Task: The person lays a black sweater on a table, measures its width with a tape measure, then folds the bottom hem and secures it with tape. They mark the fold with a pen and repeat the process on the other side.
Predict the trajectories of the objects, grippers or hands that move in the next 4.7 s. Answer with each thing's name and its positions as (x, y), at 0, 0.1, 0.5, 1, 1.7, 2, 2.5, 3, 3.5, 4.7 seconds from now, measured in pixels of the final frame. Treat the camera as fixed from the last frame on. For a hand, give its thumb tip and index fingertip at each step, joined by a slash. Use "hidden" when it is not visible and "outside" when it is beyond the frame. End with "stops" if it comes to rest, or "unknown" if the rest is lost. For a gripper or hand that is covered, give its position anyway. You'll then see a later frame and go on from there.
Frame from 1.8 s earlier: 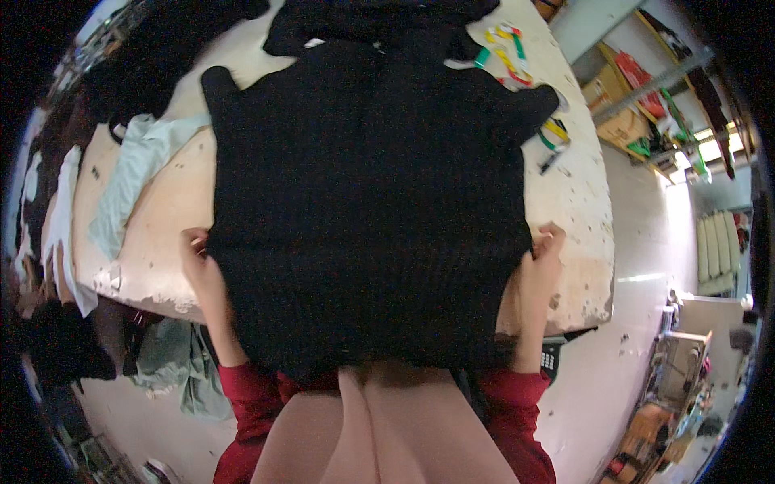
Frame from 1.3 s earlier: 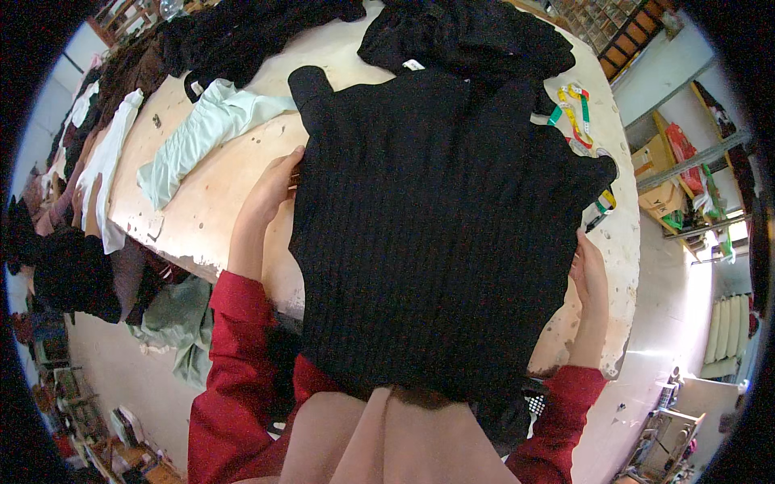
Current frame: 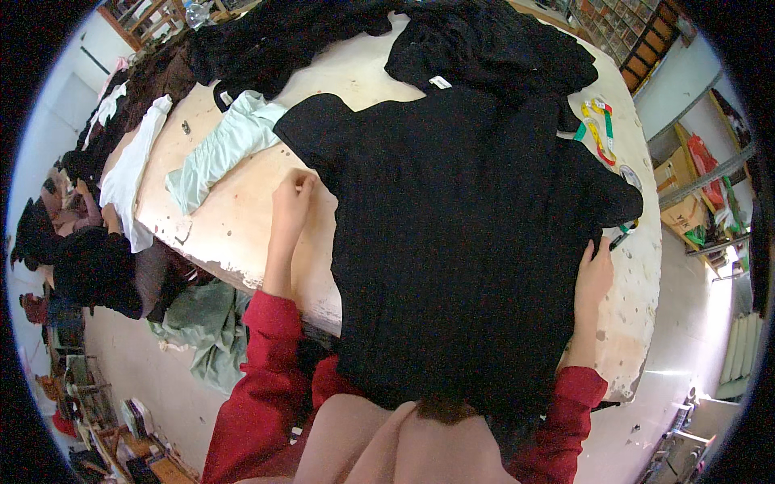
black ribbed sweater: (460, 242) (461, 240) (460, 242) (467, 249) (470, 242) (465, 228) (464, 219) (468, 225) (459, 227) (463, 236)
left hand: (316, 173)/(308, 175) (328, 189)/(323, 199) (336, 183)/(333, 190) (333, 211)/(326, 232) (369, 190)/(356, 165) (377, 157)/(348, 131) (410, 193)/(395, 153) (422, 350)/(423, 333) (417, 359)/(421, 353) (416, 333)/(423, 323)
right hand: (591, 242)/(601, 238) (591, 242)/(602, 238) (594, 241)/(603, 237) (615, 264)/(598, 275) (579, 250)/(594, 243) (563, 217)/(583, 199) (526, 228)/(553, 201) (485, 353)/(488, 336) (460, 368)/(453, 355) (479, 366)/(475, 340)

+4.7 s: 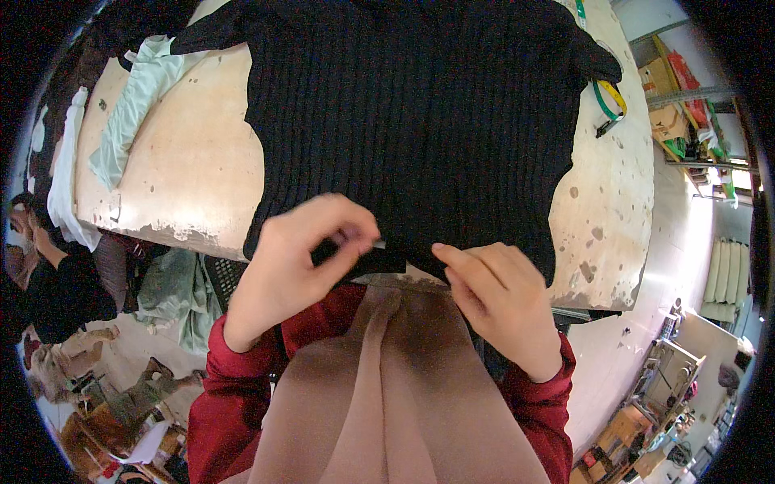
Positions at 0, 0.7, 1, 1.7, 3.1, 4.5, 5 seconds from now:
black ribbed sweater: (409, 115) (410, 122) (407, 126) (416, 137) (403, 120) stops
left hand: (367, 249)/(373, 235) (432, 317)/(452, 262) (434, 329)/(454, 269) (431, 333)/(463, 314) (451, 322)/(466, 304) (447, 327)/(474, 301) (446, 326)/(471, 298)
right hand: (457, 282)/(446, 248) (394, 147)/(378, 102) (397, 39)/(390, 7) (402, 61)/(413, 34) (400, 65)/(408, 36) (411, 64)/(418, 35) (417, 62)/(422, 35)

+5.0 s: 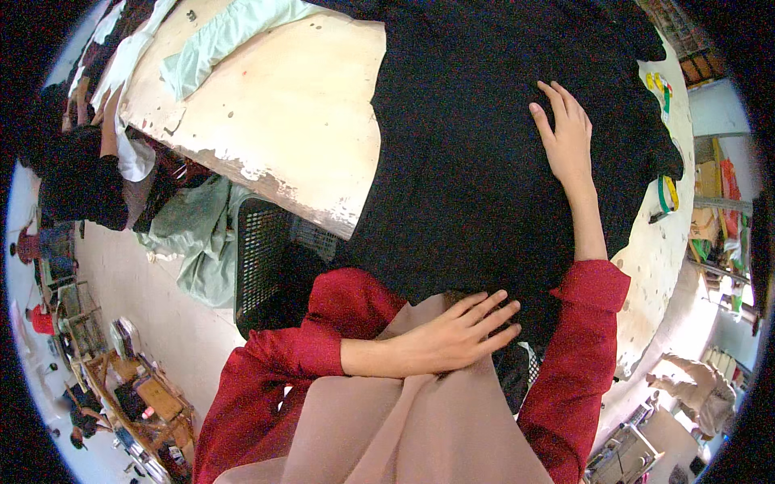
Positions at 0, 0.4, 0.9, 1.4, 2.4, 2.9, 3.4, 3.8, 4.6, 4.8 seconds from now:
multicolored tape measure: (660, 92) (660, 92) (660, 92) (660, 92) (660, 92) (660, 92) (660, 92) (659, 86) (563, 225) (567, 231)
left hand: (483, 348)/(515, 328) (465, 279)/(458, 203) (350, 151)/(359, 152) (361, 88)/(362, 70) (378, 39)/(370, 19) (430, 52)/(418, 4) (422, 85)/(405, 43) (428, 84)/(409, 42) (424, 54)/(425, 50) (489, 107)/(492, 107)
right hand: (533, 105)/(543, 82) (536, 108)/(546, 84) (665, 198)/(652, 191) (632, 231)/(616, 237) (625, 190)/(622, 207) (595, 185)/(632, 167) (650, 108)/(668, 118) (674, 73)/(678, 78) (649, 158)/(648, 161) (648, 137)/(655, 148)

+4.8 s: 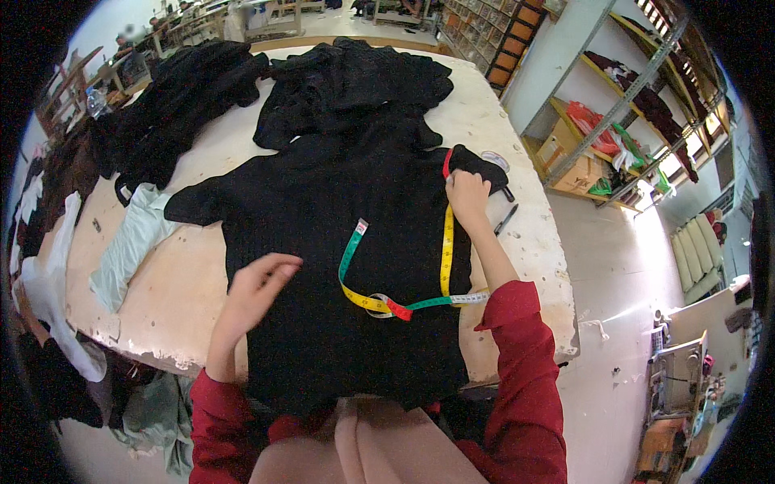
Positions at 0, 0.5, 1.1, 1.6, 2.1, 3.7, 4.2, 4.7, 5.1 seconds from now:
black ribbed sweater: (345, 260) (345, 260) (345, 260) (348, 265) (344, 275) (341, 276) (313, 285) (337, 279) (340, 263)
multicolored tape measure: (424, 296) (389, 316) (398, 311) (507, 268) (539, 279) (535, 296) (497, 301) (490, 297) (479, 308)
left hand: (288, 265)/(295, 260) (263, 222)/(275, 219) (230, 301)/(239, 301) (225, 285)/(214, 265) (214, 279)/(217, 285) (232, 291)/(214, 291) (319, 399)/(311, 376) (307, 366)/(303, 354) (239, 321)/(237, 314)
right hand: (444, 174)/(457, 175) (435, 324)/(421, 306) (454, 302)/(457, 256) (507, 283)/(495, 264) (469, 263)/(466, 252) (468, 272)/(480, 274) (404, 358)/(412, 329) (397, 343)/(382, 331) (458, 217)/(451, 203)

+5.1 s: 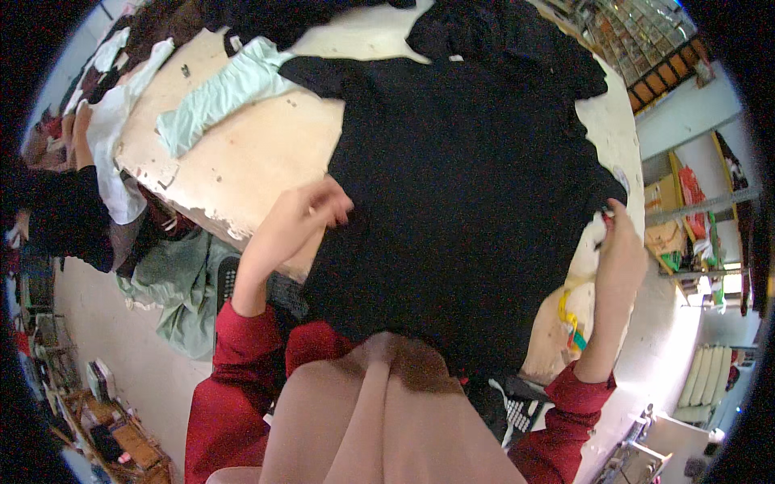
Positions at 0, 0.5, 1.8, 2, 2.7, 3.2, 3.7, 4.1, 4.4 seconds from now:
multicolored tape measure: (574, 309) (529, 235) (497, 255) (498, 254) (500, 241) (497, 257) (501, 255) (510, 253) (504, 254)
left hand: (339, 208)/(337, 200) (326, 180)/(312, 163) (303, 176)/(297, 170) (300, 174)/(293, 171) (302, 174)/(295, 172) (298, 172)/(285, 170) (293, 169)/(283, 169) (295, 157)/(296, 150) (301, 133)/(307, 133)
right hand: (596, 217)/(595, 200) (329, 171)/(329, 170) (555, 279)/(549, 276) (558, 283)/(555, 279) (543, 274)/(551, 275) (553, 284)/(564, 274) (552, 284)/(558, 269) (568, 246)/(556, 251) (564, 235)/(560, 237)

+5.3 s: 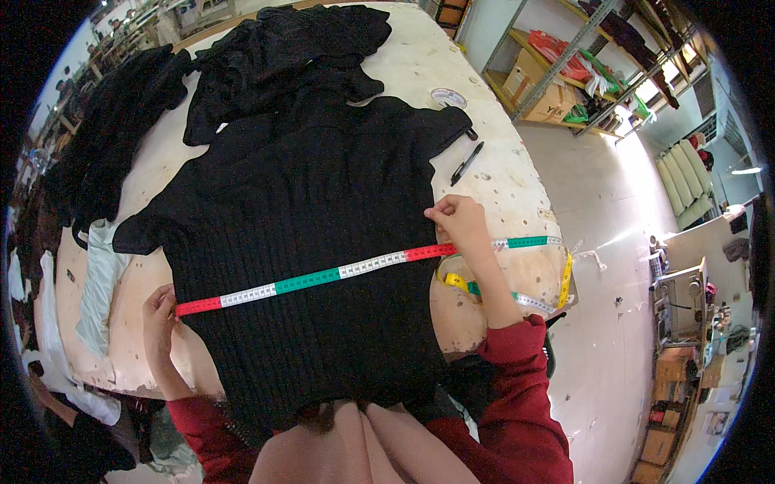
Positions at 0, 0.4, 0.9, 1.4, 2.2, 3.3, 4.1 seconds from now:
black ribbed sweater: (305, 242) (304, 246) (309, 240) (308, 237) (284, 242) (297, 249) (297, 249)
left hand: (169, 288)/(176, 287) (181, 278)/(187, 287) (187, 282)/(187, 288) (176, 249)/(172, 254) (198, 324)/(176, 308) (196, 318)/(184, 313) (190, 323)/(189, 316)
right hand: (427, 210)/(435, 215) (430, 207)/(438, 211) (449, 199)/(456, 199) (439, 185)/(453, 181) (199, 290)/(203, 284) (194, 294)/(190, 286) (235, 319)/(237, 309)

